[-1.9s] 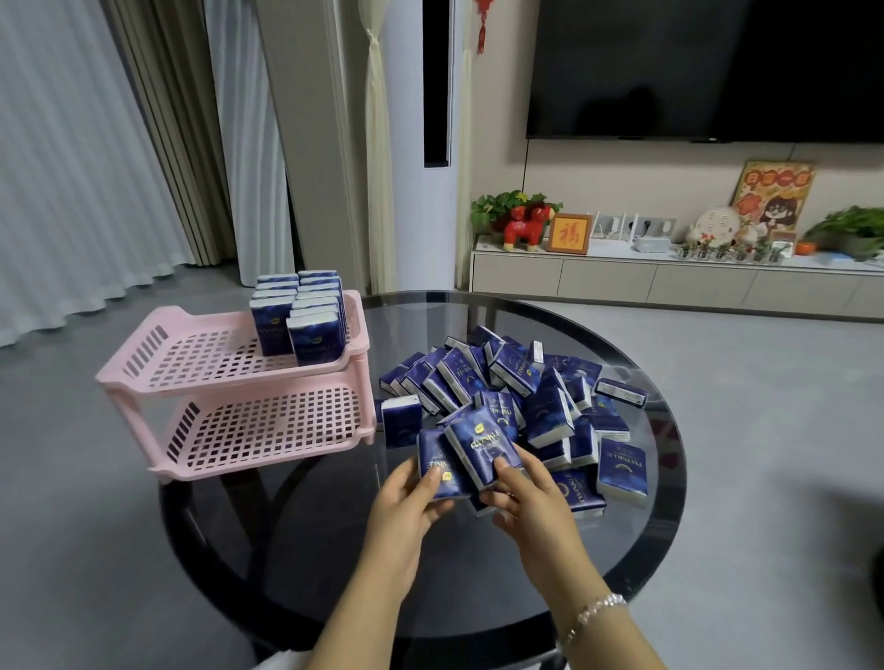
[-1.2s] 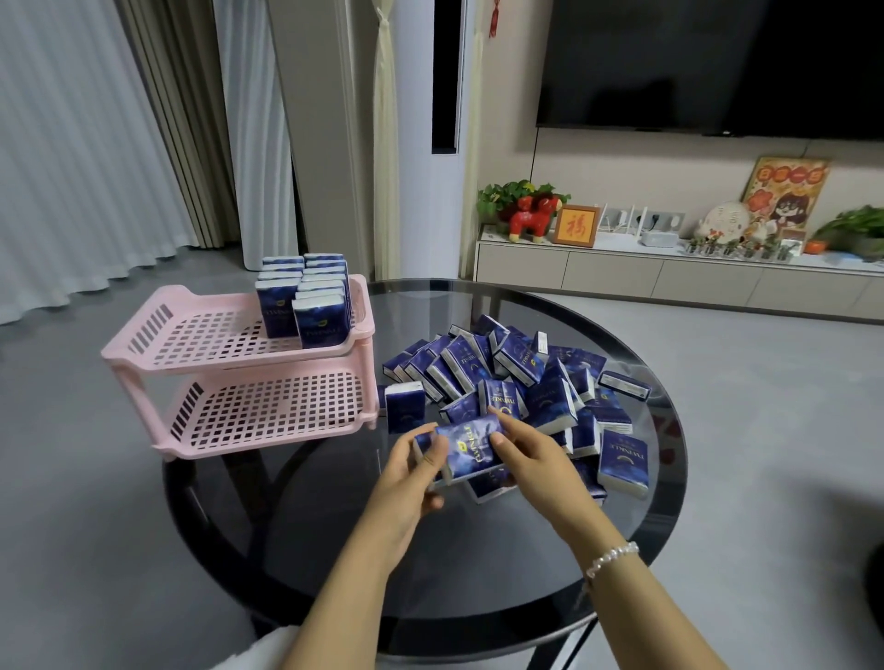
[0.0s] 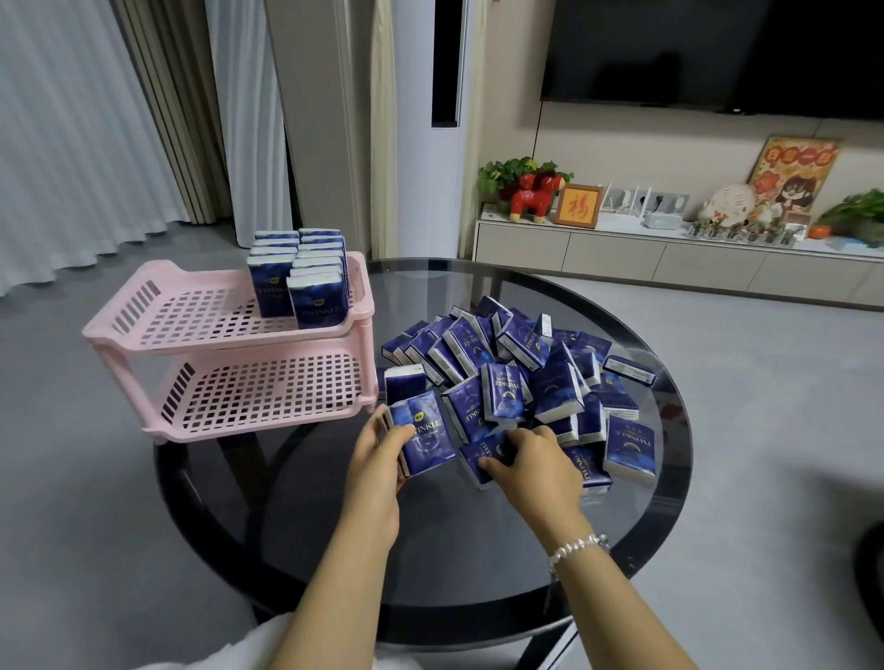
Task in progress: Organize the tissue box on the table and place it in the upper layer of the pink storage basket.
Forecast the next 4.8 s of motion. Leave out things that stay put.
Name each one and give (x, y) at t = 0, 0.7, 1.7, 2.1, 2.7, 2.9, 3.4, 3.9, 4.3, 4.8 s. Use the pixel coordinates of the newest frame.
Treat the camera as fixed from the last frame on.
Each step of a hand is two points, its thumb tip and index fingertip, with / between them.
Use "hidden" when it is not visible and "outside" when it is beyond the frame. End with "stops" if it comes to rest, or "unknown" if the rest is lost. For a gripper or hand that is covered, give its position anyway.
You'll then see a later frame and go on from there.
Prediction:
blue tissue pack: (392, 439) (388, 432) (408, 423) (401, 418) (388, 424) (391, 427) (397, 435) (400, 429) (392, 435) (359, 397)
blue tissue pack: (421, 432) (425, 437) (416, 423) (410, 418) (398, 422) (401, 426) (409, 430) (408, 436) (399, 453) (365, 408)
blue tissue pack: (488, 456) (490, 449) (448, 430) (441, 423) (430, 423) (434, 427) (421, 426) (415, 445) (406, 472) (370, 421)
blue tissue pack: (501, 391) (501, 391) (501, 391) (497, 392) (496, 377) (480, 393) (454, 423) (427, 486) (414, 509) (381, 468)
left hand: (411, 425)/(403, 399) (415, 433)/(410, 415) (447, 429)/(436, 416) (438, 425)/(429, 413) (437, 419)/(413, 409) (439, 420)/(413, 411) (440, 434)/(409, 417) (419, 508)/(397, 430) (410, 536)/(375, 425) (376, 489)/(366, 400)
right hand: (481, 452)/(504, 443) (488, 442)/(493, 410) (477, 407)/(469, 383) (493, 412)/(487, 352) (486, 363)/(490, 356) (484, 378)/(478, 395) (455, 414)/(433, 420) (442, 505)/(414, 424) (430, 521)/(406, 424) (398, 461)/(381, 396)

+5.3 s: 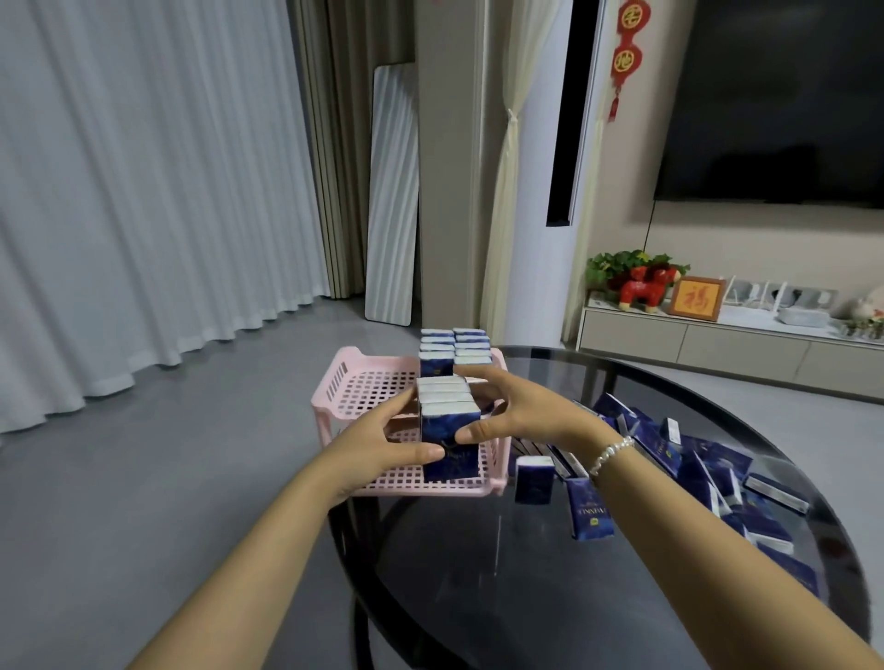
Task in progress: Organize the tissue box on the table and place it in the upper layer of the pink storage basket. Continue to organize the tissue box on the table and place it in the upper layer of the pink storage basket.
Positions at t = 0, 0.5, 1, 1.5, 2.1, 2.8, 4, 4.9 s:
blue tissue pack: (441, 383) (404, 329) (401, 335) (401, 334) (396, 332) (404, 333) stops
blue tissue pack: (443, 391) (405, 335) stops
blue tissue pack: (446, 399) (405, 341) (399, 348) stops
blue tissue pack: (450, 442) (406, 377) (402, 378) (404, 380) (401, 377) (396, 372) stops
blue tissue pack: (535, 479) (535, 479) (535, 479) (535, 479) (535, 479) (535, 479) (528, 504) (537, 528)
blue tissue pack: (590, 510) (590, 510) (590, 510) (590, 510) (590, 510) (590, 510) (585, 529) (580, 522)
left hand: (448, 454)/(430, 384) (391, 383)/(396, 330) (390, 386)/(395, 339) (394, 387)/(401, 343) (390, 361)/(381, 324) (509, 406)/(517, 395) (519, 487)/(511, 480) (548, 539)/(541, 516)
right hand: (457, 434)/(454, 371) (410, 366)/(416, 324) (396, 373)/(406, 325) (397, 364)/(399, 326) (401, 361)/(399, 324) (538, 402)/(531, 390) (585, 501)/(592, 481) (589, 524)/(587, 537)

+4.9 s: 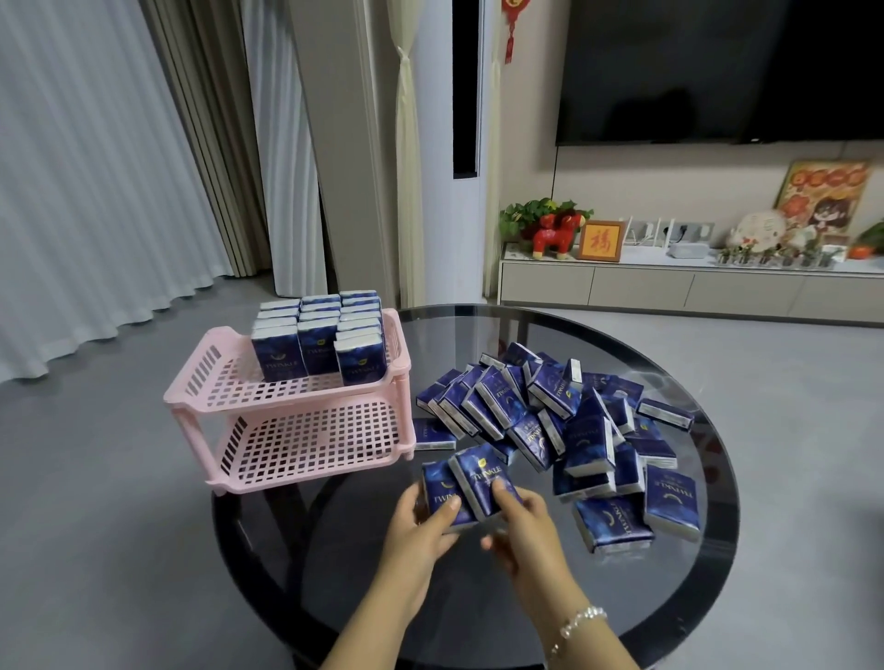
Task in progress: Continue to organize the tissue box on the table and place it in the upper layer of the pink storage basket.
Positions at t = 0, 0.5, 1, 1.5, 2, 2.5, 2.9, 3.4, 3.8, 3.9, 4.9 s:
blue tissue pack: (445, 493) (460, 500) (474, 475) (462, 474) (442, 490) (415, 529) (348, 477) (257, 348) (295, 318) (300, 318) (307, 328)
blue tissue pack: (485, 479) (484, 486) (500, 469) (488, 469) (464, 485) (426, 518) (360, 469) (322, 377) (300, 323) (304, 323) (309, 337)
blue tissue pack: (588, 442) (588, 442) (596, 445) (567, 448) (512, 480) (435, 477) (358, 424) (287, 352) (305, 351) (309, 354) (317, 364)
left hand: (455, 503)/(448, 480) (483, 488)/(475, 477) (498, 470)/(478, 456) (487, 467)/(471, 451) (460, 467)/(453, 448) (426, 481)/(423, 454) (353, 432)/(350, 398) (296, 353)/(290, 323) (306, 354)/(293, 319) (310, 359)/(296, 318) (304, 359)/(282, 326)
right hand: (491, 481)/(492, 494) (492, 492)/(506, 505) (602, 442)/(628, 429) (577, 434)/(592, 415) (506, 432)/(496, 421) (418, 435)/(407, 420) (358, 385)/(350, 367) (280, 327)/(276, 317) (293, 332)/(297, 303) (299, 342)/(296, 307) (317, 337)/(310, 309)

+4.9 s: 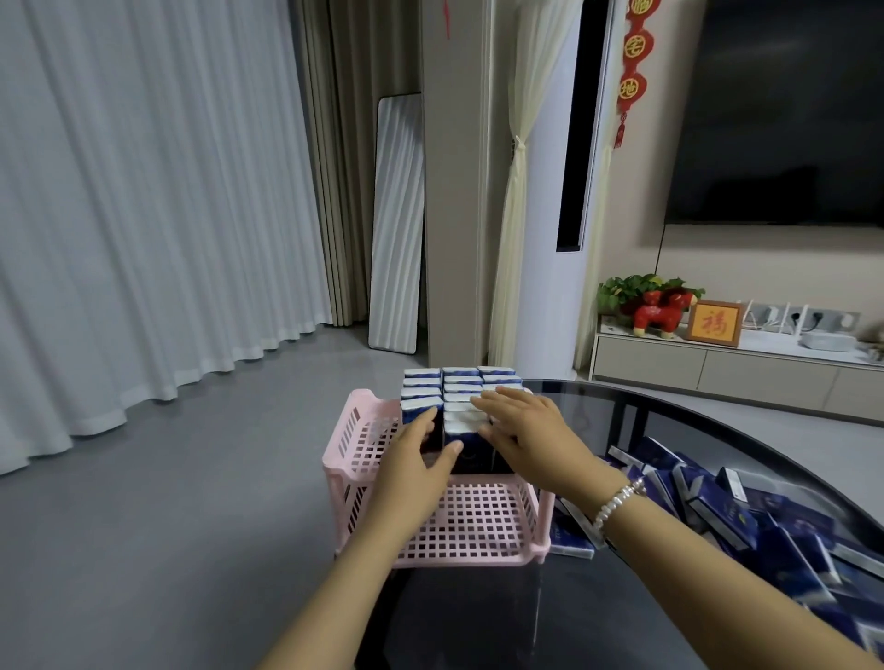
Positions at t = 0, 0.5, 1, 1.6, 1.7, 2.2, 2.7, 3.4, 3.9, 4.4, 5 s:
blue tissue pack: (800, 647) (800, 647) (800, 647) (803, 638) (804, 640) (722, 631) (702, 664) (679, 648) (623, 619) (610, 622) outside
blue tissue pack: outside outside outside outside outside outside outside (710, 647) (660, 634) (650, 647) outside
blue tissue pack: outside outside outside outside outside outside outside outside outside outside (712, 659)
left hand: (459, 440)/(436, 401) (577, 498)/(574, 475) (738, 605)/(732, 588) (795, 636)/(728, 608) (801, 641)/(734, 613) (704, 623)/(668, 601) (673, 630)/(647, 587) (716, 647)/(660, 609) (650, 615)/(609, 568) (644, 626)/(603, 583) (705, 662)/(667, 620)
right hand: (478, 420)/(468, 389) (620, 496)/(601, 478) (791, 622)/(781, 601) outside outside/(875, 632) (768, 668)/(779, 621) outside/(797, 613) (728, 634)/(744, 667) outside/(721, 660) outside (698, 646)/(687, 598)

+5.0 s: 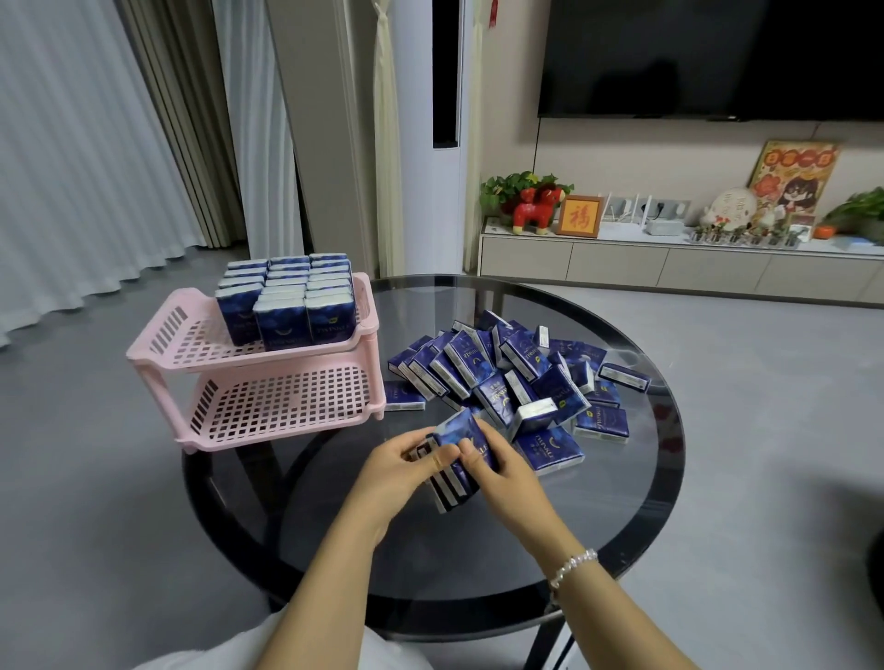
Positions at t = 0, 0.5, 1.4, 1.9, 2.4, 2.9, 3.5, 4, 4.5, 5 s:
blue tissue pack: (431, 477) (407, 452) (334, 363) (211, 284) (228, 284) (230, 293) stops
blue tissue pack: (447, 474) (415, 466) (339, 374) (213, 294) (229, 294) (230, 302) stops
blue tissue pack: (466, 445) (423, 502) (352, 417) (229, 339) (241, 326) (235, 328) stops
left hand: (460, 448)/(452, 432) (418, 516)/(417, 436) (346, 429)/(324, 348) (217, 338)/(207, 278) (231, 329)/(220, 277) (236, 335)/(205, 273) (319, 361)/(314, 323) (445, 366)/(437, 347) (457, 347)/(446, 352) (452, 361)/(432, 351)
right hand: (460, 439)/(460, 411) (432, 499)/(414, 429) (341, 413)/(339, 346) (214, 324)/(225, 270) (227, 318)/(237, 275) (234, 312)/(237, 274) (353, 349)/(354, 325) (480, 358)/(478, 339) (467, 371)/(473, 341) (462, 374)/(460, 338)

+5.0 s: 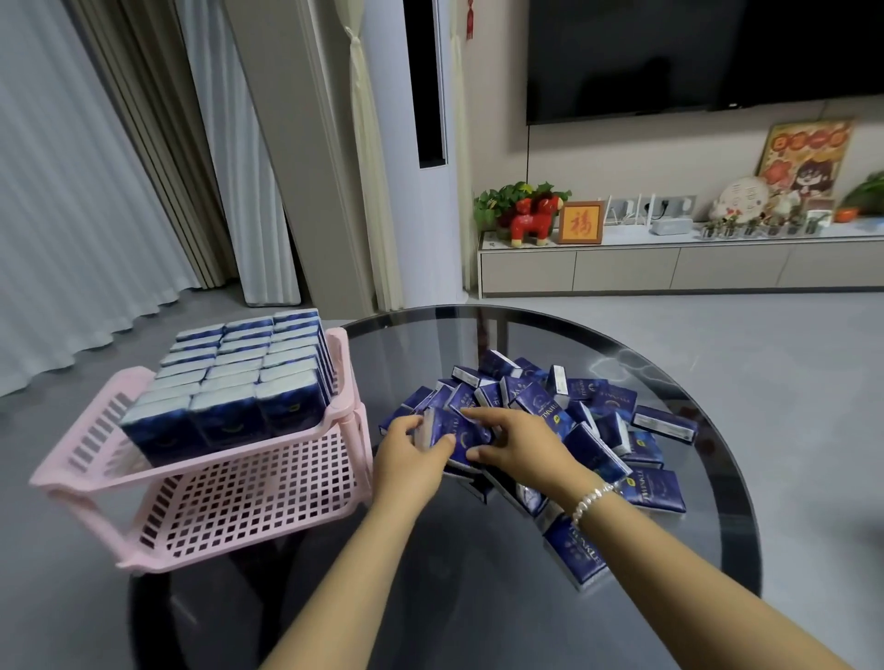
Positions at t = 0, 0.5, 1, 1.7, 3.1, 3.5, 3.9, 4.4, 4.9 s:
blue tissue pack: (442, 432) (387, 500) (374, 536) (430, 567) (464, 550) (457, 556) (437, 558) (469, 574) (455, 574)
blue tissue pack: (472, 442) (419, 535) (416, 552) (424, 540) (453, 597) (426, 560) (422, 564) (456, 556) (448, 559)
blue tissue pack: (567, 499) (567, 499) (567, 499) (567, 499) (539, 504) (512, 514) (473, 546) (477, 624) (465, 623)
left hand: (452, 432)/(427, 418) (379, 502)/(367, 479) (374, 546)/(357, 514) (426, 584)/(409, 510) (446, 549)/(443, 528) (459, 571)/(460, 549) (472, 574)/(457, 546) (476, 655)/(442, 533) outside/(458, 550)
right hand: (466, 450)/(460, 401) (419, 487)/(412, 466) (428, 506)/(412, 500) (444, 578)/(442, 517) (545, 484)/(552, 468) (522, 519)/(510, 511) (482, 562)/(463, 575) (465, 624)/(447, 534) (449, 628)/(436, 533)

